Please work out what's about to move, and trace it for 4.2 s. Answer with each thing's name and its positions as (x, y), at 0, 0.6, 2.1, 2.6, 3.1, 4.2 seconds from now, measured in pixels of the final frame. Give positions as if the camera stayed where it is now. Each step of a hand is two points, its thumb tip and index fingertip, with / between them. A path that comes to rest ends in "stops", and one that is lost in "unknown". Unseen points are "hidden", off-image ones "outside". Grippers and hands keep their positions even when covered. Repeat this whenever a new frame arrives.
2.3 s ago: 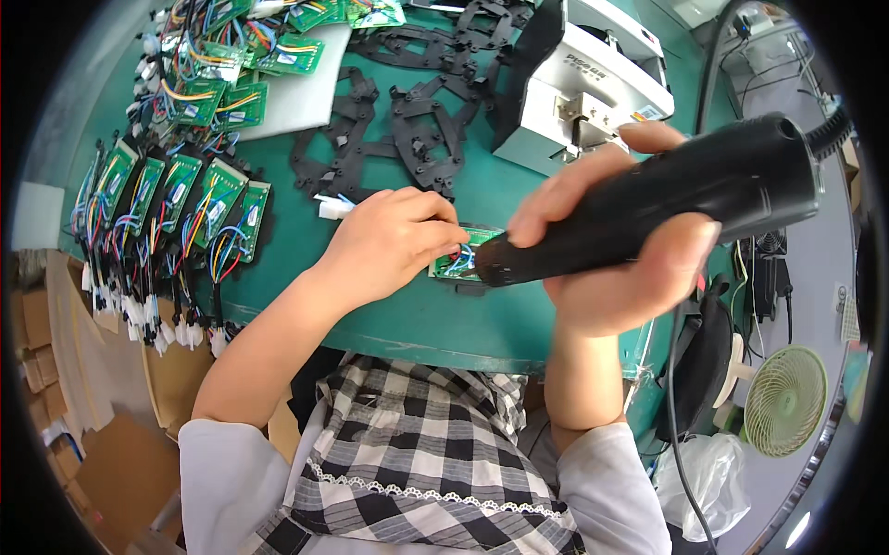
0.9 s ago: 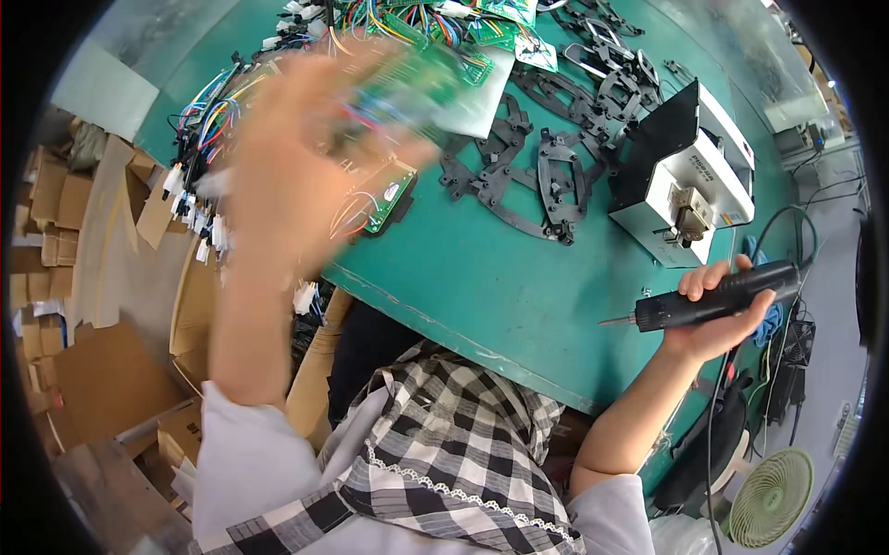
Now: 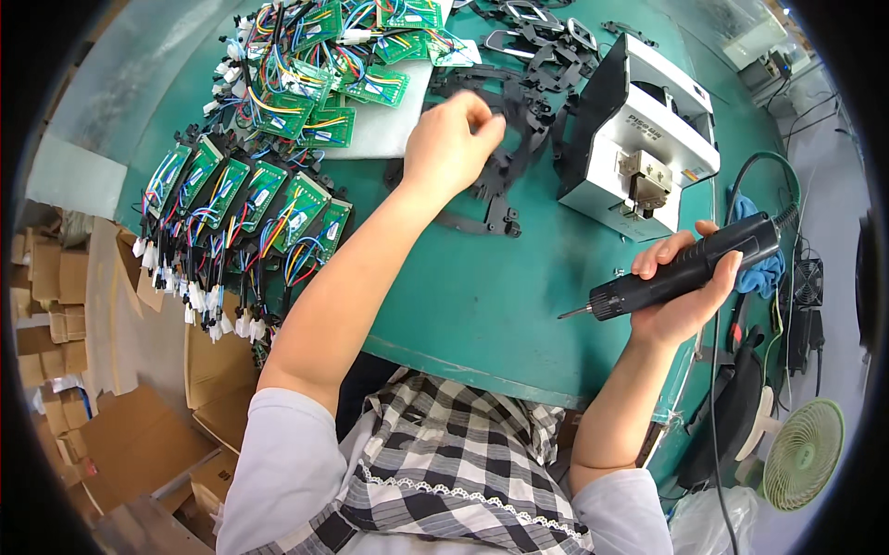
black electric screwdriver: (683, 268) (694, 271) (690, 270) (690, 269) (708, 259) (783, 216)
black plastic bracket: (497, 122) (506, 290) stops
green circuit board with colored wires: hidden hidden (424, 30) (532, 241) (535, 274) (541, 273)
left hand: (504, 115)/(483, 120) (288, 137)/(302, 93) (384, 36)/(380, 23) (485, 245)/(489, 228) (506, 316)/(512, 267) (499, 299)/(498, 274)
right hand: (739, 258)/(700, 219) (755, 267)/(716, 226) (748, 261)/(710, 225) (747, 259)/(710, 225) (764, 247)/(726, 211) (825, 191)/(797, 163)

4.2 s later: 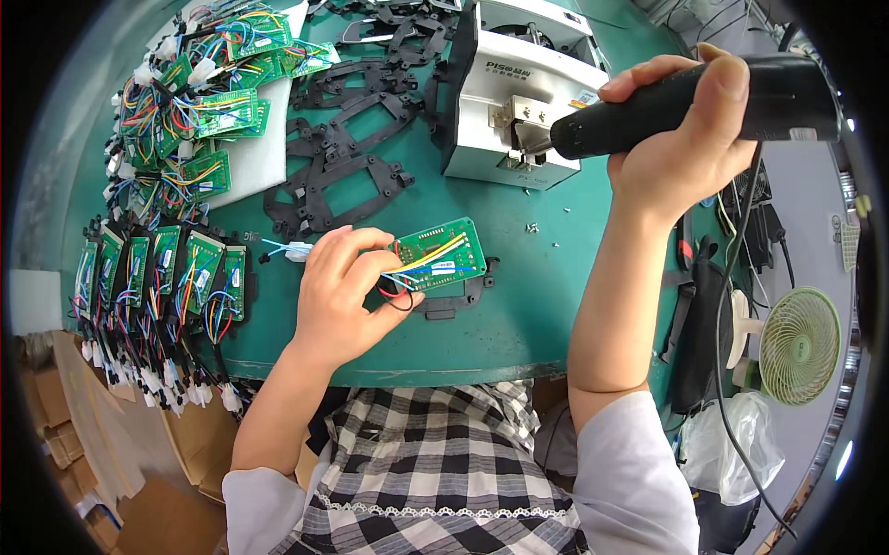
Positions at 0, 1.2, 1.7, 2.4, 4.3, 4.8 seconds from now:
black electric screwdriver: (688, 108) (616, 180) (584, 175) (677, 97) (685, 114) (540, 121)
green circuit board with colored wires: (439, 255) (438, 279) (437, 280) (443, 274) (458, 279) (460, 276)
left hand: (406, 294)/(391, 271) (403, 308)/(407, 276) (402, 310)/(405, 278) (409, 309)/(404, 261) (422, 310)/(428, 269) (425, 307)/(432, 268)
right hand: (733, 59)/(691, 46) (619, 176)/(589, 123) (514, 227)/(512, 133) (710, 45)/(670, 31) (751, 80)/(703, 45) (577, 79)/(514, 53)

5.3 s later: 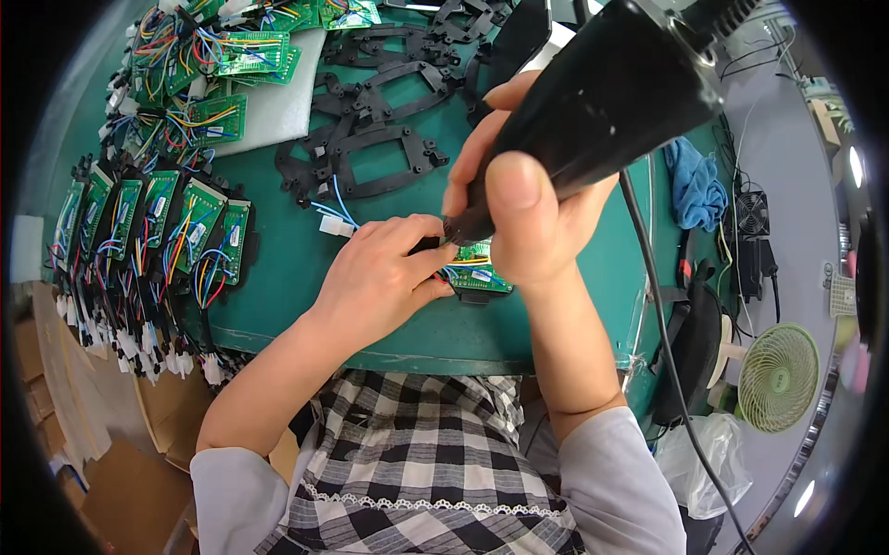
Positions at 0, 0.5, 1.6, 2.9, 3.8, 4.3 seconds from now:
black electric screwdriver: (590, 118) (606, 132) (597, 188) (642, 211) (632, 211) (632, 209)
black plastic bracket: (476, 269) (479, 267) (473, 273) (262, 169) (161, 203) (126, 220)
green circuit board with colored wires: (474, 265) (477, 263) (471, 268) (257, 165) (156, 202) (121, 220)
left hand: (440, 290)/(450, 252) (441, 287)/(447, 251) (442, 255)/(443, 244) (277, 216)/(227, 138) (217, 110)/(191, 79) (452, 17)/(426, 8)
right hand: (515, 164)/(499, 83) (589, 147)/(550, 76) (574, 238)/(544, 124) (719, 196)/(664, 143) (701, 196)/(649, 156) (697, 193)/(647, 157)

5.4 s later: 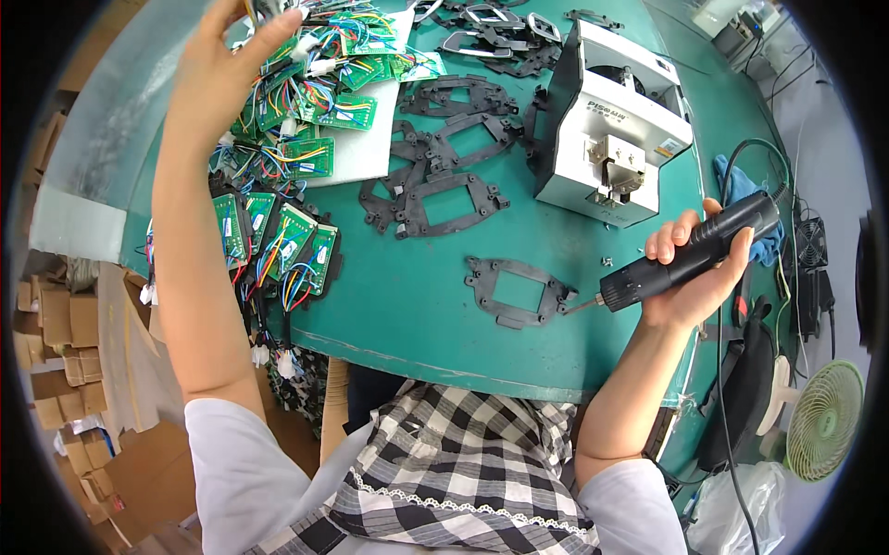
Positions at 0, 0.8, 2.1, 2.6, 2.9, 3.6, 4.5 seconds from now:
black electric screwdriver: (690, 251) (731, 236) (701, 249) (685, 239) (731, 228) (744, 191) (746, 167)
black plastic bracket: (520, 291) (520, 291) (524, 303) (521, 303) (526, 300) (535, 294) (546, 292)
green circuit board with colored wires: (274, 17) (521, 293) (523, 299) (521, 299) (524, 295) (532, 289) (543, 289)
left hand: (313, 47)/(293, 11) (497, 322)/(505, 279) (491, 319)/(501, 284) (486, 320)/(499, 283) (492, 327)/(502, 285) (493, 321)/(510, 276) (563, 277)/(575, 195)
right hand: (751, 236)/(707, 198) (792, 233)/(751, 182) (708, 249)/(687, 190) (661, 270)/(642, 190) (775, 222)/(732, 164) (789, 169)/(739, 120) (782, 155)/(748, 98)

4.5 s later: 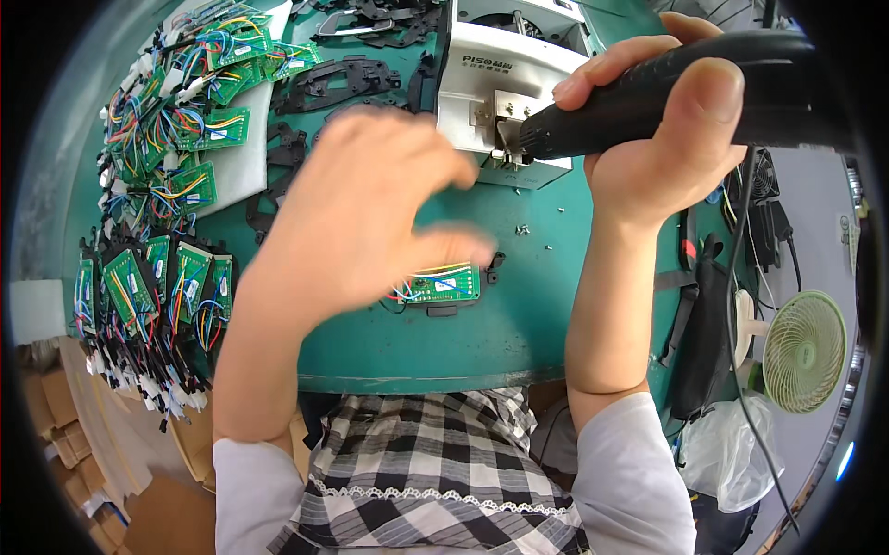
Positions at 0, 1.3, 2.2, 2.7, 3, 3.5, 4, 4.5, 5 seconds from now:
black electric screwdriver: (674, 100) (618, 264) (606, 308) (694, 125) (650, 108) (477, 132) (528, 135) (669, 86) (508, 211)
left hand: (462, 261)/(461, 166) (407, 302)/(403, 248) (407, 301)/(403, 247) (414, 303)/(410, 270) (409, 293)/(413, 267) (408, 291)/(411, 270) (408, 291)/(409, 269) (417, 283)/(407, 271) (419, 263)/(411, 250)
right hand: (730, 78)/(669, 15) (618, 303)/(601, 179) (606, 370)/(583, 215) (796, 123)/(709, 48) (715, 60)/(631, 27) (403, 164)/(432, 99) (500, 130)/(485, 75) (694, 38)/(642, 15) (481, 276)/(474, 130)

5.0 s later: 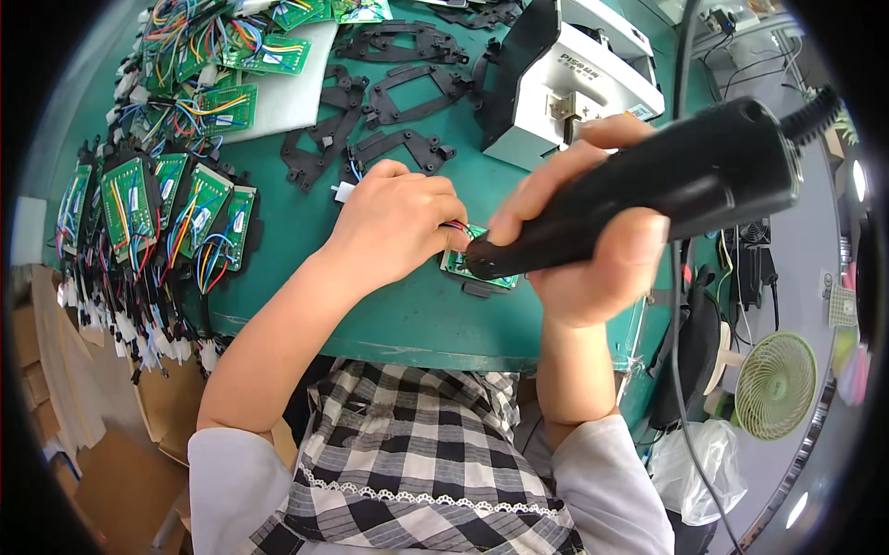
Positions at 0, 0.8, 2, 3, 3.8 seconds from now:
black electric screwdriver: (636, 190) (582, 190) (653, 217) (642, 231) (614, 206)
black plastic bracket: (482, 262) (480, 261) (80, 137) hidden hidden
green circuit board with colored wires: (481, 258) (479, 258) (75, 136) hidden hidden
left hand: (457, 237)/(451, 224) (458, 231)/(451, 222) (86, 142)/(57, 141) (458, 85)/(440, 70) (461, 63)/(457, 52)
right hand: (655, 227)/(589, 120) (521, 275)/(516, 139) (717, 204)/(672, 170) (706, 218)/(661, 185) (655, 173)/(625, 165)

